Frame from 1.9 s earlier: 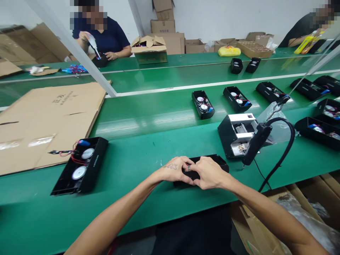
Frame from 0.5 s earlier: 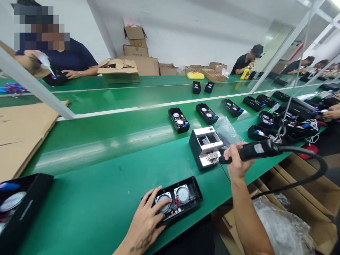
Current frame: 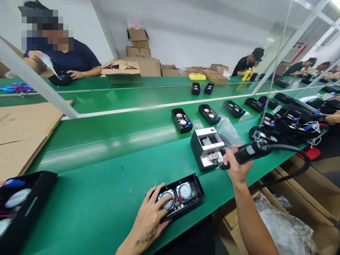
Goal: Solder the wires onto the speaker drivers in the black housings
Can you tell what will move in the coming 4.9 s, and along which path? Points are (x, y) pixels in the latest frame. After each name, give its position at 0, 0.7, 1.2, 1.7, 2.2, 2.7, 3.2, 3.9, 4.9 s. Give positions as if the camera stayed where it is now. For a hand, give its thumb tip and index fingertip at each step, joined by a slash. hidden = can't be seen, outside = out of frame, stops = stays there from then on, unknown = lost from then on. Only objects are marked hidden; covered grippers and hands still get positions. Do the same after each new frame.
black corded electric screwdriver: (246, 154) (245, 170) (224, 194) (245, 184) (270, 173) (248, 143) (226, 150) (226, 198) (219, 203)
right hand: (225, 150)/(230, 148) (224, 168)/(228, 161) (203, 193)/(207, 186) unknown

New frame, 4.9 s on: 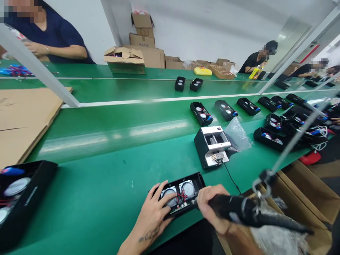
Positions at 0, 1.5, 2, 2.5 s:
black corded electric screwdriver: (231, 208) (204, 202) (210, 201) (218, 200)
left hand: (176, 216)/(169, 212) (179, 216)/(179, 206) (177, 211)/(178, 208) (176, 212)/(174, 206)
right hand: (203, 203)/(211, 199) (178, 205)/(184, 198) unknown

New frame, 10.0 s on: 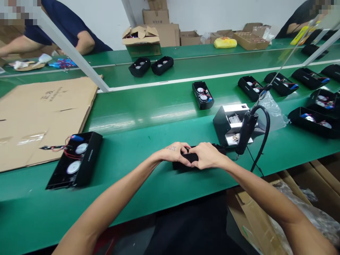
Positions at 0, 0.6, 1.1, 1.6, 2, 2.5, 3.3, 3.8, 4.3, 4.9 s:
black corded electric screwdriver: (246, 132) (246, 132) (246, 132) (249, 128) (282, 139) (283, 118) (277, 158) (264, 160) (248, 166) (282, 139)
black two-speaker housing: (199, 157) (198, 158) (200, 159) (199, 169) (203, 168) (206, 162) (208, 167) (208, 168) (208, 168) (206, 165)
left hand: (192, 167)/(183, 163) (192, 167)/(183, 161) (193, 169)/(183, 165) (188, 182)/(188, 181) (194, 180)/(194, 181) (201, 176)/(198, 176) (203, 183)/(200, 181) (204, 184)/(201, 181) (205, 184)/(201, 181) (206, 180)/(198, 179)
right hand: (192, 164)/(188, 156) (192, 163)/(191, 156) (192, 166)/(187, 158) (239, 139)/(250, 128) (260, 140)/(267, 138) (252, 121)/(259, 117) (257, 158)/(261, 154) (245, 162)/(250, 159) (231, 171)/(240, 172) (257, 139)/(265, 136)

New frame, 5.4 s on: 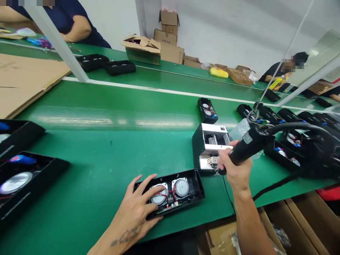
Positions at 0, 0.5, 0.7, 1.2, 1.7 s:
black corded electric screwdriver: (246, 147) (224, 206) (209, 210) (195, 219) (181, 227)
right hand: (219, 151)/(230, 148) (209, 202)/(219, 173) (180, 211)/(195, 181) unknown

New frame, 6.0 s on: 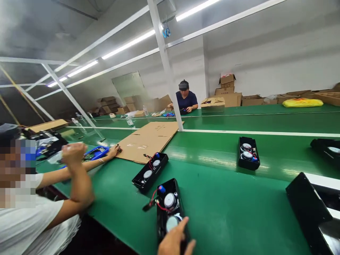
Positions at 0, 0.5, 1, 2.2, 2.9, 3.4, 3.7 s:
black two-speaker housing: hidden (213, 243) outside outside outside outside outside

